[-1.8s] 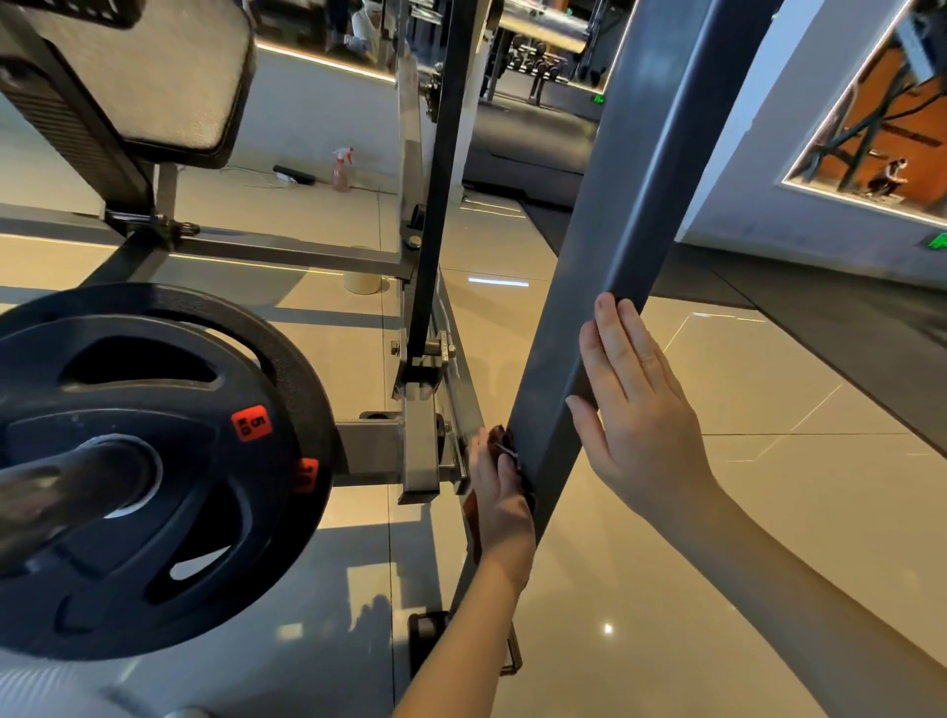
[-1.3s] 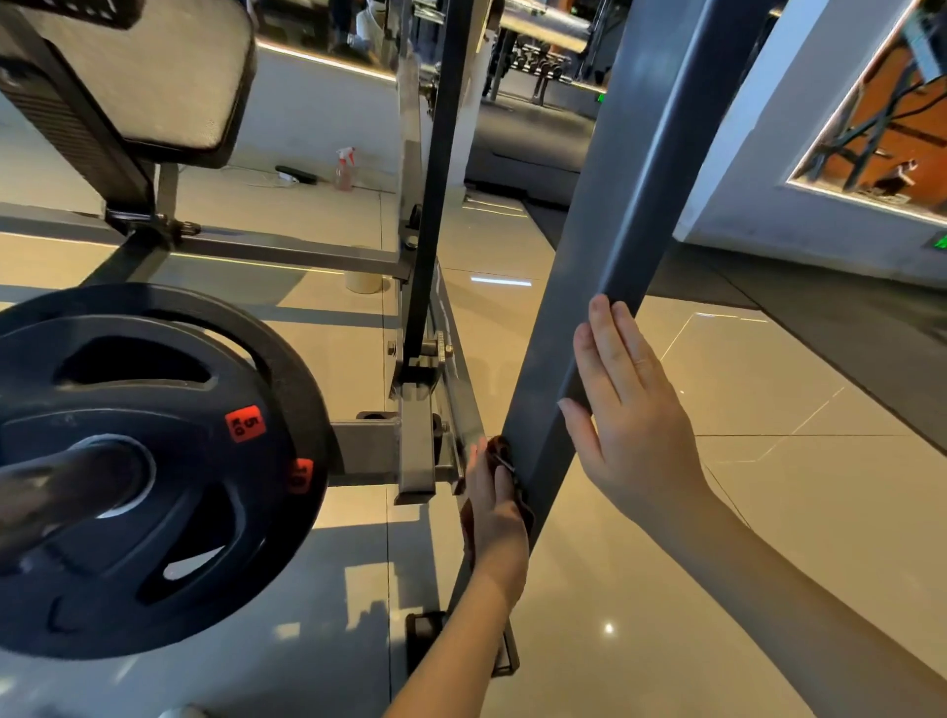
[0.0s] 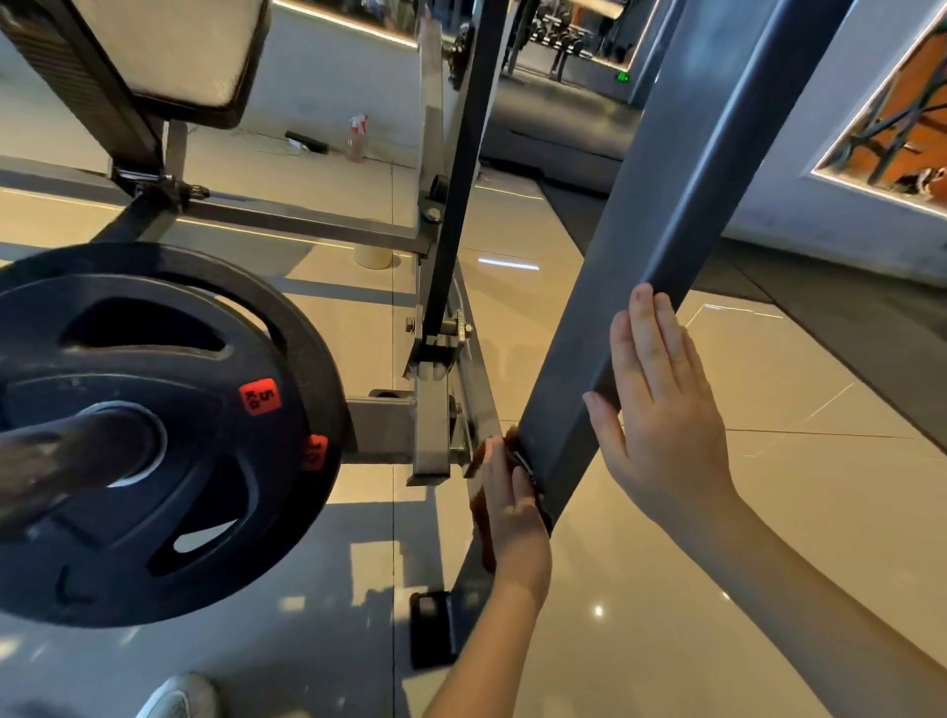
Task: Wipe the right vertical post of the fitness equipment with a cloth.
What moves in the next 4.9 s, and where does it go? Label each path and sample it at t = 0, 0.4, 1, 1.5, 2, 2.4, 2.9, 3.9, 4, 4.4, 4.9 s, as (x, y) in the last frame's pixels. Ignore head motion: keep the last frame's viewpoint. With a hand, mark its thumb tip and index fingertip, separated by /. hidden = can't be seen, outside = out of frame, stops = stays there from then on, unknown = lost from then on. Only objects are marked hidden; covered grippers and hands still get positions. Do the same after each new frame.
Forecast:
dark reddish-brown cloth: (503, 481) (498, 511) (498, 497) (492, 517) (488, 540) (491, 536) (500, 563) (496, 565) (506, 538) (499, 518) (511, 518)
left hand: (525, 458)/(506, 426) (529, 471)/(508, 450) (516, 477)/(497, 448) (509, 481)/(486, 461) (488, 528)/(470, 501) (493, 530)/(478, 501) (497, 549)/(479, 517) (497, 556)/(478, 522) (513, 526)/(490, 488) (500, 493)/(490, 461) (523, 502)/(503, 462)
right hand: (595, 381)/(624, 306) (559, 443)/(550, 399) (572, 444)/(559, 406) (567, 438)/(551, 409) (565, 460)/(543, 416) (566, 457)/(542, 417) (566, 459)/(540, 416) (569, 461)/(542, 420) (572, 459)/(544, 419) (594, 449)/(559, 408) (602, 458)/(564, 414)

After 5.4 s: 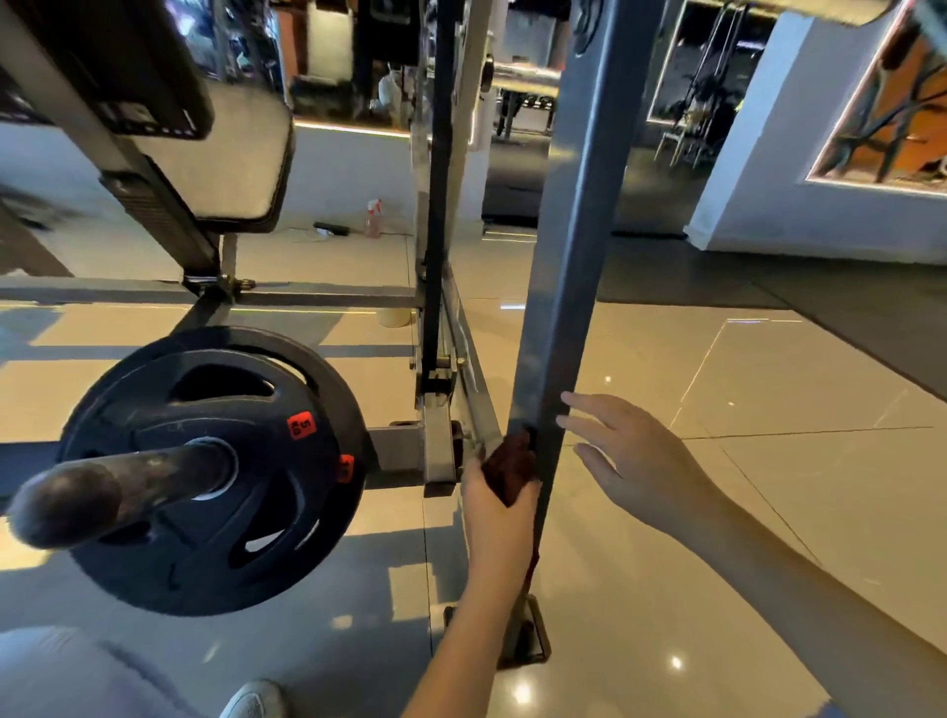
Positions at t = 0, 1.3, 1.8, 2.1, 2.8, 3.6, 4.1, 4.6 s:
dark reddish-brown cloth: (511, 468) (600, 298) (613, 299) (602, 330) (613, 259) (598, 223) (632, 276) (638, 274)
left hand: (533, 478)/(491, 439) (592, 290)/(586, 230) (597, 291)/(584, 234) (616, 291)/(598, 232) (624, 283)/(619, 223) (645, 254)/(598, 203) (650, 255)/(626, 193) (660, 256)/(629, 193)
right hand: (573, 451)/(554, 420) (606, 298)/(585, 281) (603, 301)/(609, 282) (598, 323)/(591, 316) (614, 250)/(595, 242) (597, 194)/(585, 189) (620, 235)/(614, 225) (619, 224)/(632, 212)

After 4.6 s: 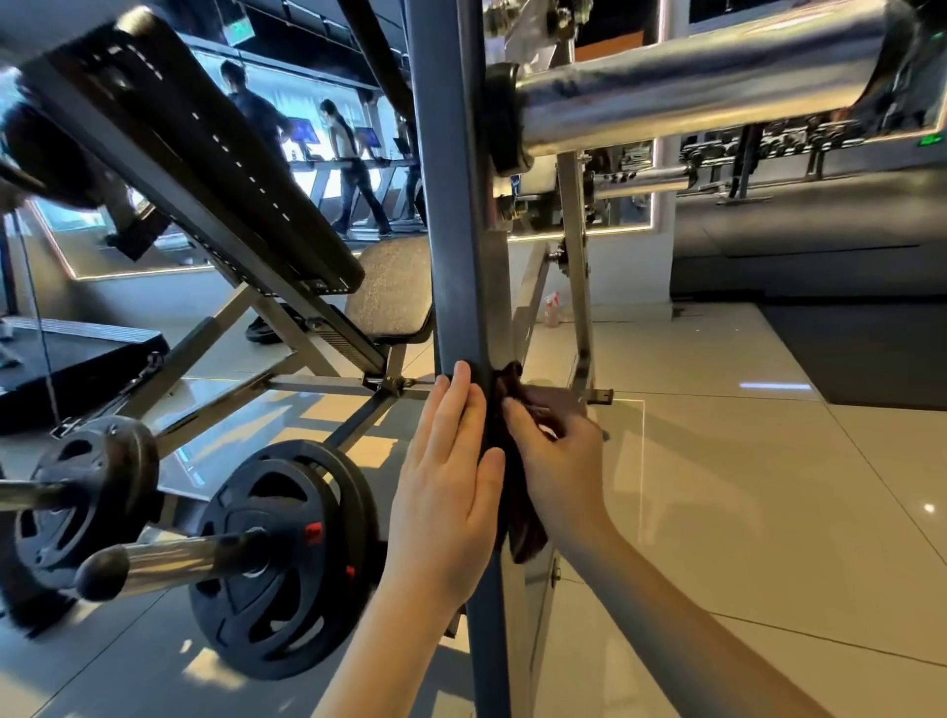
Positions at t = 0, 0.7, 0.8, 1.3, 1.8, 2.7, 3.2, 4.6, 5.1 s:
dark reddish-brown cloth: (516, 452) (522, 506) (525, 556) (524, 541) (529, 537) (530, 568) (520, 531) (514, 448) (520, 495)
left hand: (498, 443)/(477, 372) (497, 440)/(471, 372) (501, 443)/(472, 372) (500, 477)/(479, 401) (503, 502)/(477, 425) (500, 563)/(480, 491) (501, 566)/(478, 492) (488, 517)/(473, 445) (495, 535)/(478, 463)
right hand: (503, 394)/(497, 386) (505, 453)/(496, 442) (512, 486)/(509, 482) (515, 484)/(512, 477) (512, 474)/(507, 467) (515, 519)/(512, 516) (512, 507)/(497, 495) (508, 425)/(495, 406) (510, 470)/(510, 449)

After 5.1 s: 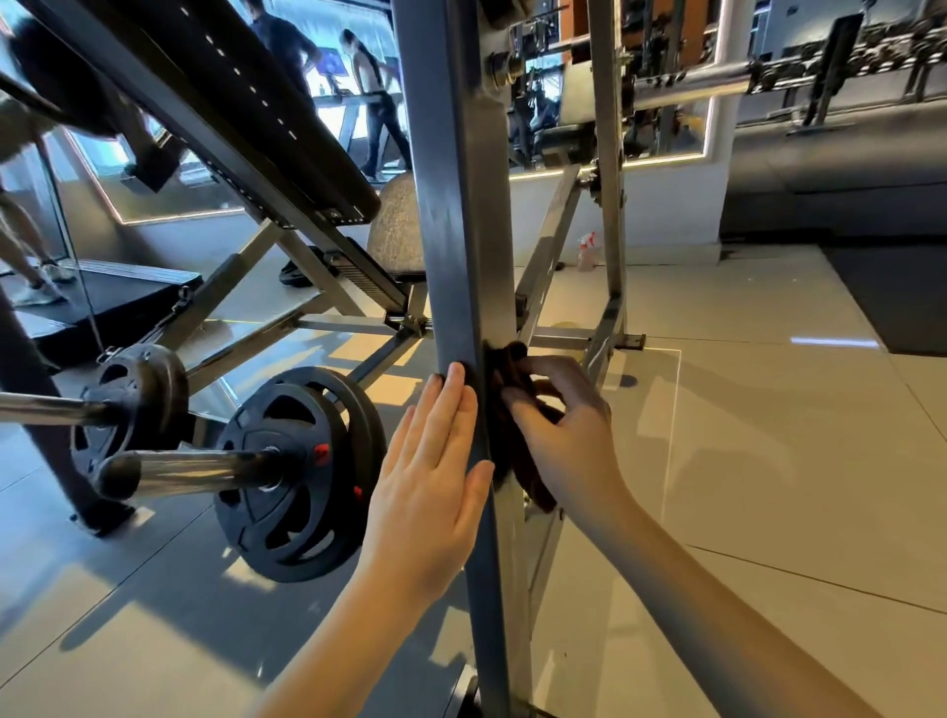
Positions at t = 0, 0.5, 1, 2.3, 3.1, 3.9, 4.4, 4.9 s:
dark reddish-brown cloth: (513, 417) (517, 477) (519, 522) (518, 523) (522, 581) (519, 644) (518, 559) (514, 503)
left hand: (484, 456)/(467, 380) (493, 506)/(478, 431) (493, 538)/(475, 464) (494, 556)/(474, 493) (490, 571)/(475, 521) (491, 576)/(475, 522) (488, 578)/(474, 519) (483, 565)/(475, 514)
right hand: (505, 391)/(505, 368) (510, 446)/(512, 433) (513, 492)/(516, 474) (514, 499)/(515, 493) (519, 570)/(518, 566) (517, 628)/(517, 629) (515, 539)/(512, 530) (511, 479)/(512, 468)

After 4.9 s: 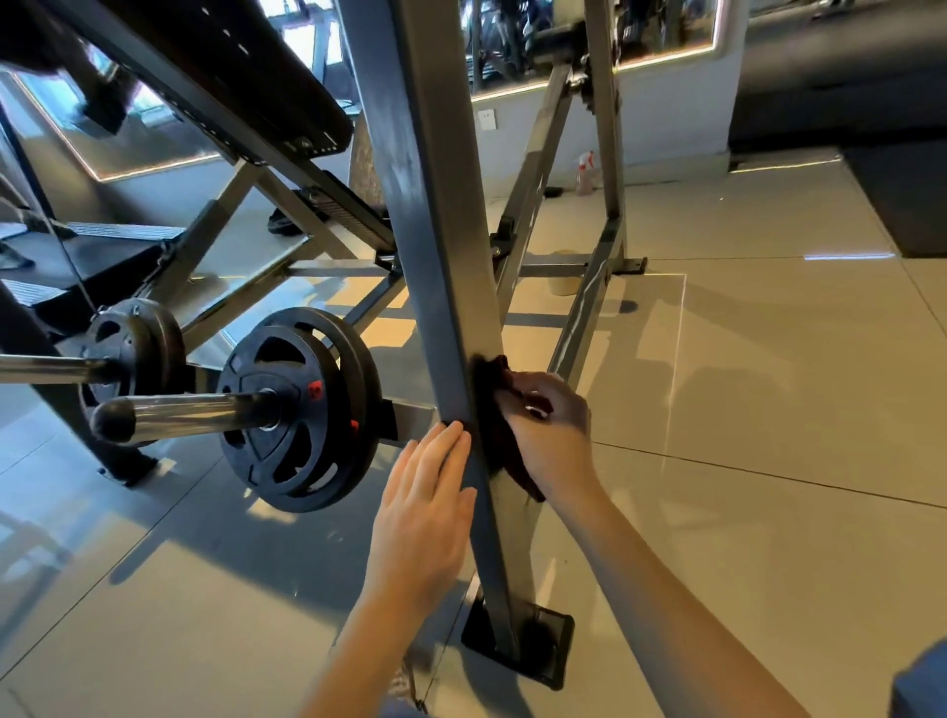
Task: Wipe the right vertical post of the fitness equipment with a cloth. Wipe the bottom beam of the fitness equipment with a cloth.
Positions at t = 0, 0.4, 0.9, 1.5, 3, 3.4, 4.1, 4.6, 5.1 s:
dark reddish-brown cloth: (500, 417) (494, 385) (485, 300) (486, 213) (724, 299) (691, 306) (676, 280) (589, 301) (522, 266)
left hand: (469, 473)/(461, 429) (461, 440)/(450, 388) (444, 342)/(429, 284) (448, 325)/(420, 253) (677, 361)/(638, 332) (659, 359)/(627, 338) (651, 337)/(615, 330) (576, 354)/(542, 335) (517, 305)/(489, 277)
right hand: (496, 394)/(497, 384) (491, 355)/(488, 351) (487, 284)/(486, 252) (471, 227)/(481, 168) (741, 297)/(697, 269) (707, 302)/(673, 297) (679, 272)/(652, 273) (587, 298)/(570, 288) (521, 269)/(518, 266)

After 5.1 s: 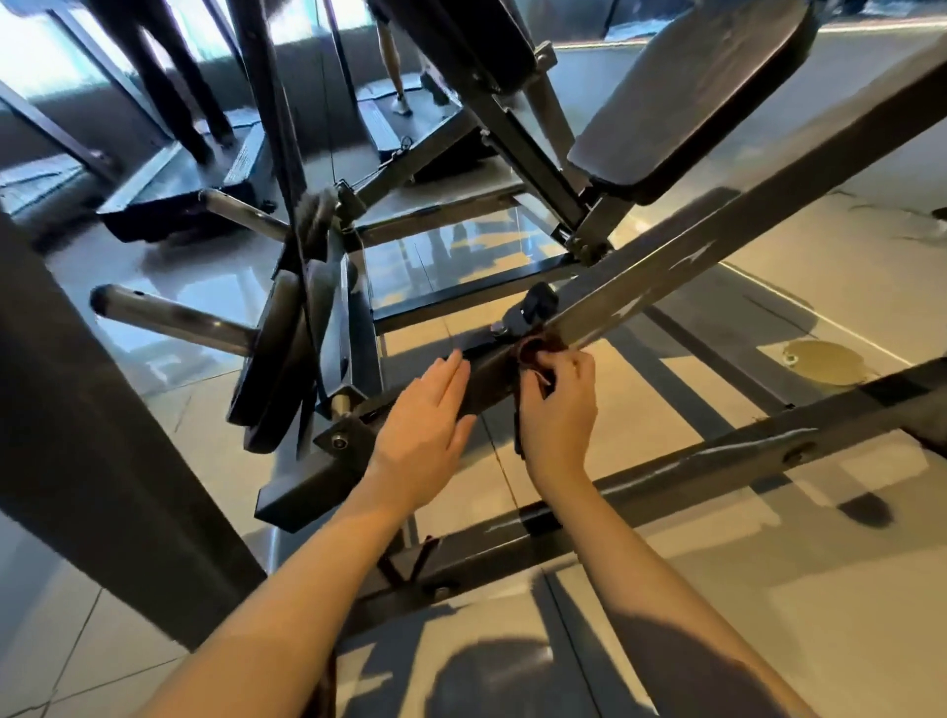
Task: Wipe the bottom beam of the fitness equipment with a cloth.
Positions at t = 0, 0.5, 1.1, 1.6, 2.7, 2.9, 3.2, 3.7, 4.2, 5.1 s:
dark reddish-brown cloth: (537, 367) (490, 410) (522, 390) (538, 379) (577, 346) (561, 363) (627, 312) (641, 309) (621, 310) (650, 307)
left hand: (471, 415)/(462, 356) (463, 406)/(463, 370) (460, 399)/(466, 360) (460, 402)/(465, 361) (522, 356)/(519, 303) (519, 353)/(517, 305) (532, 344)/(528, 285) (554, 322)/(552, 266) (596, 292)/(597, 259) (597, 295)/(604, 267)
right hand: (530, 371)/(533, 362) (483, 417)/(485, 414) (526, 380)/(534, 373) (526, 383)/(538, 374) (570, 355)/(574, 342) (546, 374)/(553, 359) (613, 320)/(623, 309) (624, 312)/(660, 288) (615, 314)/(641, 285) (675, 275)/(681, 264)

